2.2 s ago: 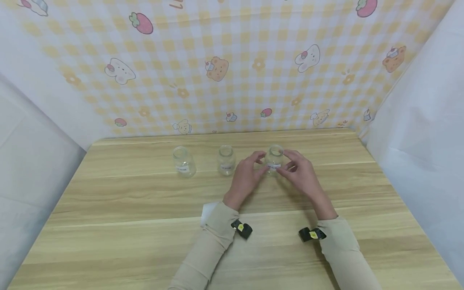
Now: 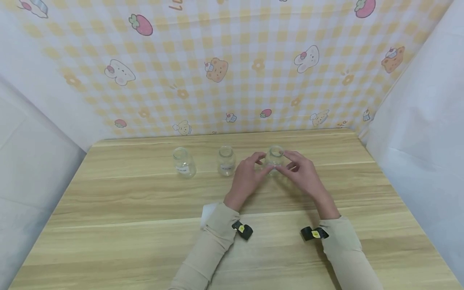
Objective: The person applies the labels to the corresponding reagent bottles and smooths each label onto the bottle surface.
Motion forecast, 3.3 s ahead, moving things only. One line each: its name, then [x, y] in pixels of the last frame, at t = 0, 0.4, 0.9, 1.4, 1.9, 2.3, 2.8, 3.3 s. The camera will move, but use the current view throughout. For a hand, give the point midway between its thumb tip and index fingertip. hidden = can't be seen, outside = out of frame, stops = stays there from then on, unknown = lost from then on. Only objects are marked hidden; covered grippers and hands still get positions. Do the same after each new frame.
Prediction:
left hand: [268, 161] [267, 160] [265, 161] [266, 161] [266, 161] [263, 161] [252, 181] [222, 206]
right hand: [276, 160] [277, 161] [278, 161] [278, 162] [278, 161] [282, 161] [286, 179] [256, 210]

